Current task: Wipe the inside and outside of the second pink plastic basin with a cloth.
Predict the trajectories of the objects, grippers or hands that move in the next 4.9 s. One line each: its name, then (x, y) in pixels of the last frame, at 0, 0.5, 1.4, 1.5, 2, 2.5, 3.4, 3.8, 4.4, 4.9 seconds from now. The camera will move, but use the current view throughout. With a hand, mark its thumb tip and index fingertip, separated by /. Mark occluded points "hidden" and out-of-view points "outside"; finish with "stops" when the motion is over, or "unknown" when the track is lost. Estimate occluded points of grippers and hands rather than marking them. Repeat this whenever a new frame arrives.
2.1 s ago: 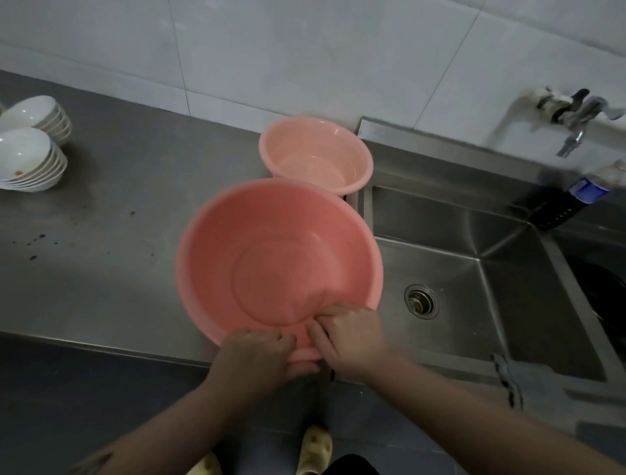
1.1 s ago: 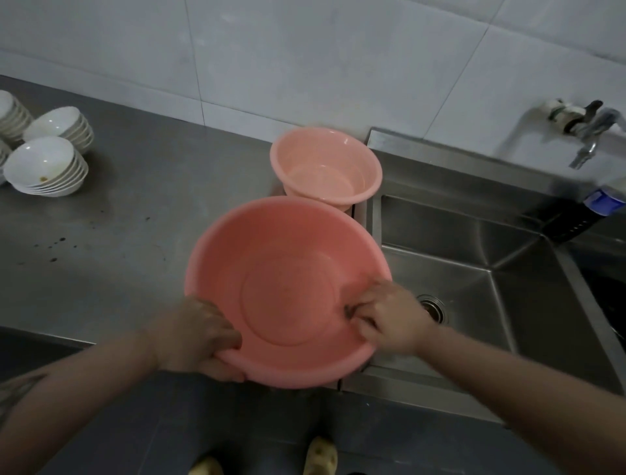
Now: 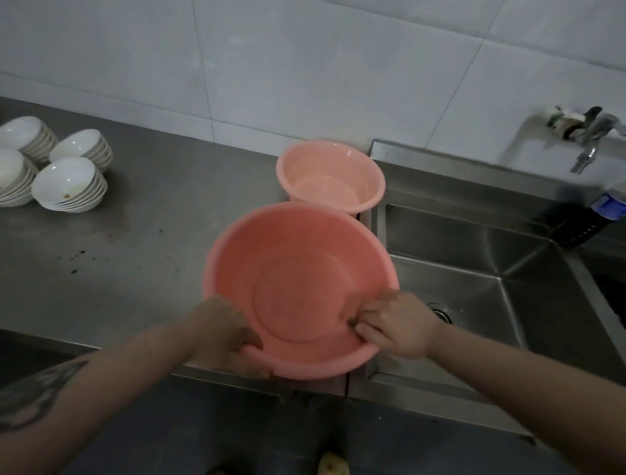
large pink plastic basin: (301, 290) (302, 291) (299, 290) (297, 288) (304, 295) (301, 285) (237, 243) (236, 247) (220, 253) (228, 243)
gray cloth: (354, 322) (326, 351) (359, 297) (351, 273) (364, 284) (327, 344) (312, 159) (261, 153) (274, 169) (228, 153)
left hand: (261, 376)/(265, 350) (306, 384)/(268, 368) (325, 390)/(297, 363) (326, 389)/(296, 363) (306, 394)/(286, 360) (292, 379)/(258, 365) (180, 151)/(212, 181) (195, 149)/(214, 188) (169, 131)/(198, 163) (170, 102)/(217, 138)
right hand: (357, 327)/(361, 331) (328, 346)/(342, 353) (367, 300)/(367, 305) (362, 279)/(356, 278) (376, 294)/(371, 295) (319, 325)/(333, 338) (330, 137)/(293, 145) (266, 144)/(244, 139) (271, 156)/(256, 145) (216, 142)/(210, 126)

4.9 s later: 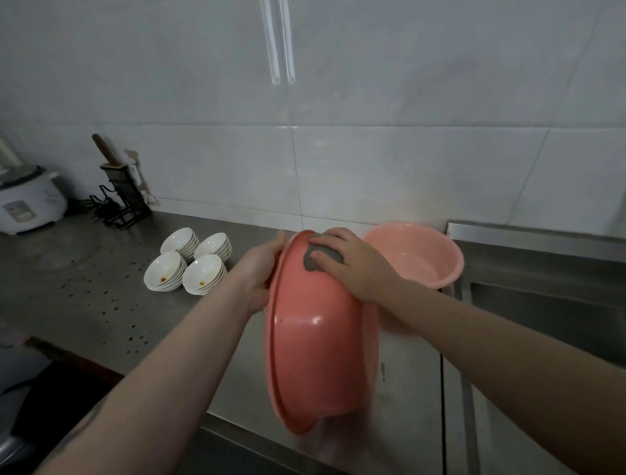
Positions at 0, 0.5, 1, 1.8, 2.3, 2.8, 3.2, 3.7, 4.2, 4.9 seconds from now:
large pink plastic basin: (321, 331) (328, 318) (336, 322) (336, 325) (352, 313) (350, 306) (329, 312) (348, 299) (336, 314) (326, 321)
gray cloth: (321, 258) (324, 252) (338, 244) (323, 263) (344, 259) (368, 243) (325, 301) (358, 233) (317, 302) (306, 297)
left hand: (285, 229)/(314, 250) (270, 302)/(297, 318) (281, 276)/(308, 300) (290, 225)/(320, 249) (303, 294)/(314, 321) (310, 247)/(320, 269) (305, 225)/(319, 246) (295, 290)/(319, 307) (285, 276)/(309, 304) (276, 243)/(303, 265)
right hand: (313, 252)/(308, 238) (318, 248)/(314, 232) (334, 239)/(326, 236) (317, 262)/(309, 240) (344, 261)/(335, 232) (368, 244)/(357, 226) (327, 311)/(314, 278) (355, 229)/(348, 218) (312, 314)/(301, 277) (304, 303)/(288, 268)

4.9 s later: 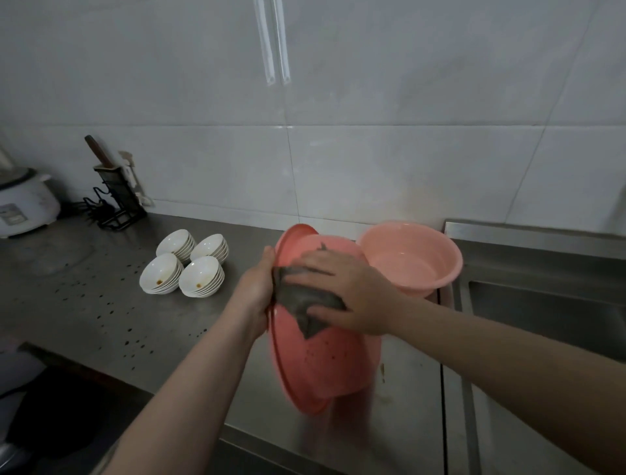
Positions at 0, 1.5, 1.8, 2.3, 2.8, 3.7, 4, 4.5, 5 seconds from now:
large pink plastic basin: (325, 323) (322, 323) (322, 319) (311, 321) (287, 338) (273, 340) (271, 334) (280, 335) (307, 330)
gray cloth: (305, 299) (322, 243) (312, 274) (284, 267) (277, 321) (291, 324) (342, 310) (301, 321) (348, 308)
left hand: (274, 244)/(302, 266) (272, 247)/(295, 279) (273, 237)/(303, 260) (253, 274)/(278, 279) (254, 291)/(228, 269) (258, 303)/(214, 275) (266, 300)/(222, 270) (264, 306)/(217, 273) (239, 285)/(268, 300)
right hand: (303, 305)/(286, 270) (321, 243)/(314, 233) (307, 284)/(299, 247) (284, 277)/(278, 248) (275, 333)/(278, 290) (283, 344)/(289, 298) (338, 314)/(347, 297) (298, 341)/(302, 297) (341, 299)/(333, 285)

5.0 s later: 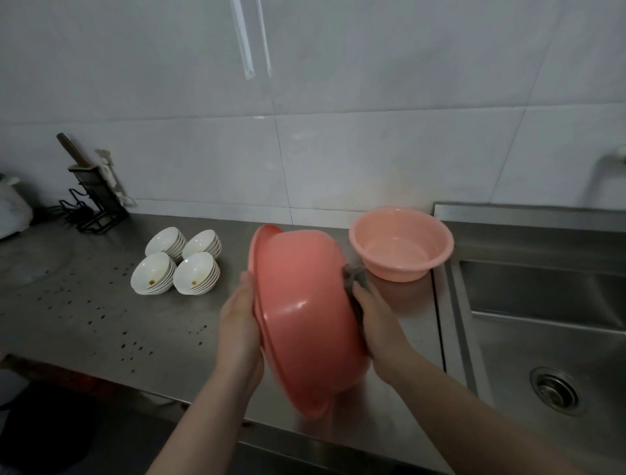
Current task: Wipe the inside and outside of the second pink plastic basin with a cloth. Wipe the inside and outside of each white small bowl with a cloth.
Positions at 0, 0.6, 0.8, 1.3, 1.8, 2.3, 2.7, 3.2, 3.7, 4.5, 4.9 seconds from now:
large pink plastic basin: (309, 317) (325, 240) (340, 276) (361, 276) (399, 206) (403, 228) (411, 226) stops
gray cloth: (355, 289) (404, 303) (399, 345) (419, 351) (462, 259) (451, 274) (393, 293) (283, 294) (245, 292) (254, 285) (317, 324)
small white bowl: (194, 271) (194, 271) (194, 271) (194, 271) (194, 271) (194, 271) (194, 271) (194, 271) (192, 268) (215, 264) (275, 347)
left hand: (248, 271)/(279, 285) (357, 322)/(357, 305) (358, 356)/(361, 334) (305, 314)/(299, 295) (363, 220)/(356, 214) (372, 241)/(365, 241) (320, 289)/(319, 286) (197, 310)/(204, 303) (180, 274)/(172, 274) (196, 274)/(193, 270) (252, 351)/(250, 341)
right hand: (348, 280)/(339, 268) (402, 248)/(376, 250) (382, 303)/(376, 294) (417, 306)/(402, 297) (464, 222)/(448, 221) (446, 239)/(440, 242) (386, 259)/(387, 269) (271, 294)/(281, 289) (239, 289)/(248, 284) (253, 281)/(253, 275) (319, 316)/(326, 312)

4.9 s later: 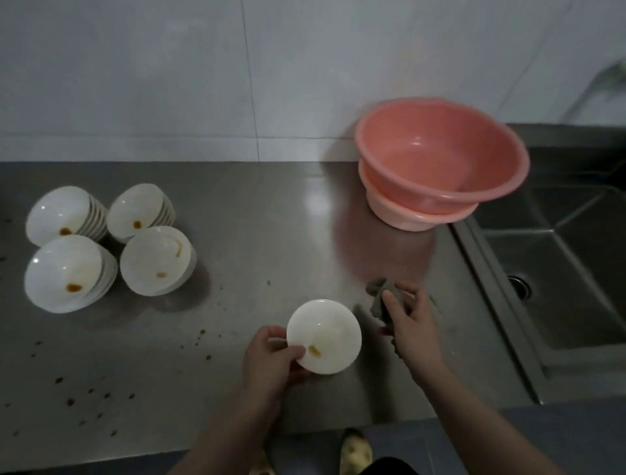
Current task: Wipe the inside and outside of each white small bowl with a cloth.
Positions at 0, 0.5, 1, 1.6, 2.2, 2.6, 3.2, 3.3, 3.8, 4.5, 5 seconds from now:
gray cloth: (385, 301) (339, 320) (316, 348) (329, 327) (381, 322) (369, 296) (304, 278) (304, 285) (334, 281) (334, 304) (385, 308)
small white bowl: (324, 336) (326, 344) (321, 340) (324, 341) (325, 336) (309, 314) (305, 310) (304, 307) (305, 288) (308, 303) (336, 262)
left hand: (301, 352)/(292, 340) (301, 334)/(304, 324) (289, 341)/(302, 334) (293, 334)/(300, 325) (356, 371)/(350, 370) (281, 314)/(294, 309) (295, 302)/(304, 290) (289, 300)/(300, 286) (277, 293)/(293, 281) (298, 296)/(305, 286) (346, 283)/(348, 278)
right hand: (385, 291)/(395, 285) (342, 333)/(341, 317) (316, 357)/(307, 349) (335, 327)/(323, 317) (376, 307)/(379, 302) (365, 275)/(354, 269) (307, 289)/(295, 265) (308, 304)/(292, 276) (341, 287)/(340, 255) (333, 292)/(323, 274) (389, 288)/(380, 277)

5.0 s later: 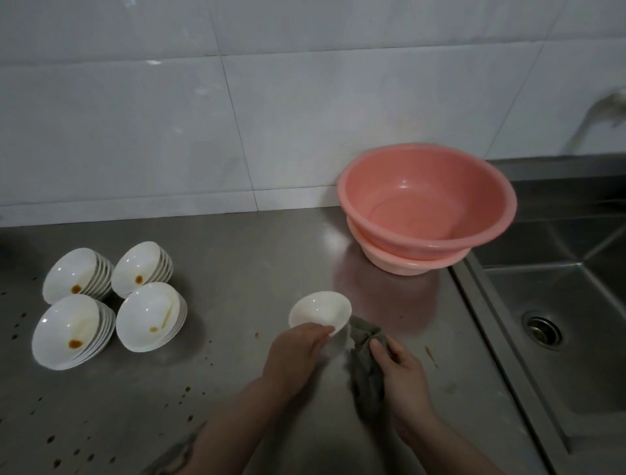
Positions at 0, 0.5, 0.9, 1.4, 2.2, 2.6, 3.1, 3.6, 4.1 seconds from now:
gray cloth: (366, 366) (342, 350) (236, 361) (211, 359) (319, 358) (330, 384) (291, 405) (291, 398) (365, 393)
small white bowl: (149, 316) (149, 316) (149, 316) (150, 314) (252, 369) (304, 414) (302, 407) (298, 415) (300, 409)
left hand: (326, 338)/(332, 330) (288, 344)/(288, 323) (134, 352)/(122, 342) (137, 335)/(120, 328) (222, 389)/(220, 356) (280, 420)/(277, 391) (275, 415)/(289, 402) (269, 417)/(284, 406) (325, 453)/(321, 429)
right hand: (370, 344)/(361, 331) (333, 350)/(339, 327) (229, 372)/(227, 350) (207, 368)/(205, 348) (311, 366)/(312, 345) (326, 400)/(318, 372) (285, 421)/(281, 418) (298, 428)/(288, 409) (359, 371)/(359, 358)

